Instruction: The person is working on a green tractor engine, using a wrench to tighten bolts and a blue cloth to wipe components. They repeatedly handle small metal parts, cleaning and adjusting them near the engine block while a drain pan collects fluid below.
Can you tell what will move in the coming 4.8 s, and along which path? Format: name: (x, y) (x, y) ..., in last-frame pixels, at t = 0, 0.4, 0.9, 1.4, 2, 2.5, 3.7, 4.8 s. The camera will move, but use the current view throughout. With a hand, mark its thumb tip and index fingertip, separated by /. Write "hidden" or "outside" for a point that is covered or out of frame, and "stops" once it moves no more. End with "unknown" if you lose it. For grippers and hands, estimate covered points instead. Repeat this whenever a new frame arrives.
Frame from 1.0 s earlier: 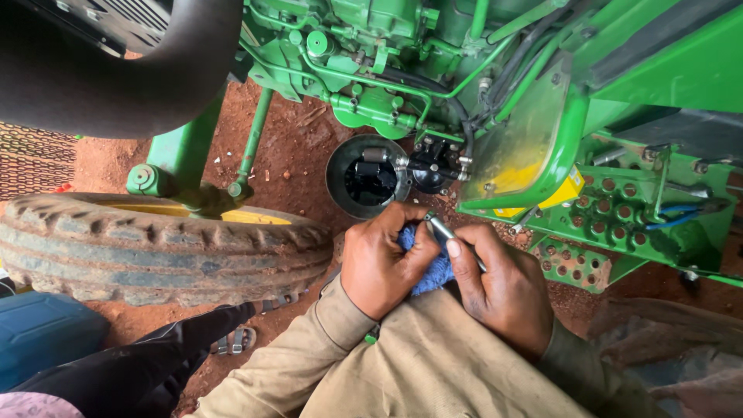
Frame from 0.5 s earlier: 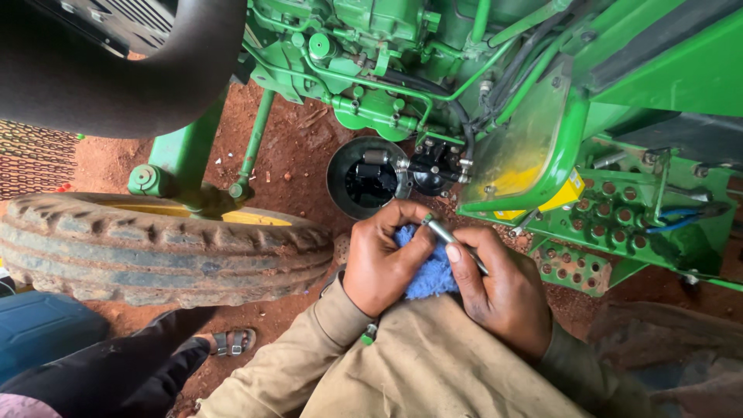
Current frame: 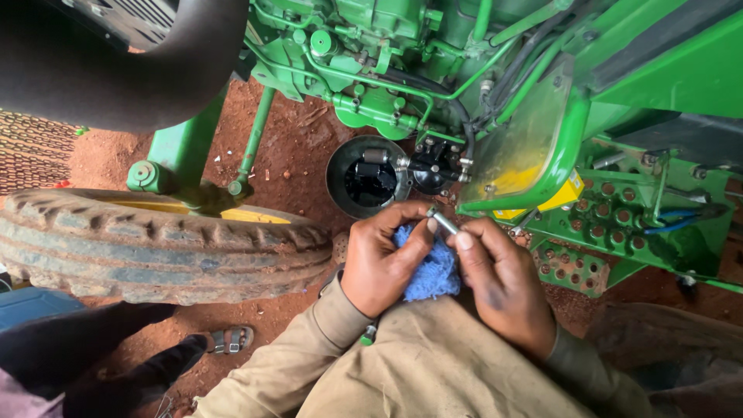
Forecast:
right hand: (460, 238)/(454, 245) (444, 245)/(451, 240) (458, 233)/(448, 246) (458, 228)/(449, 247) (447, 233)/(449, 240) (465, 220)/(454, 249) (443, 241)/(447, 222) (442, 244)/(443, 223)

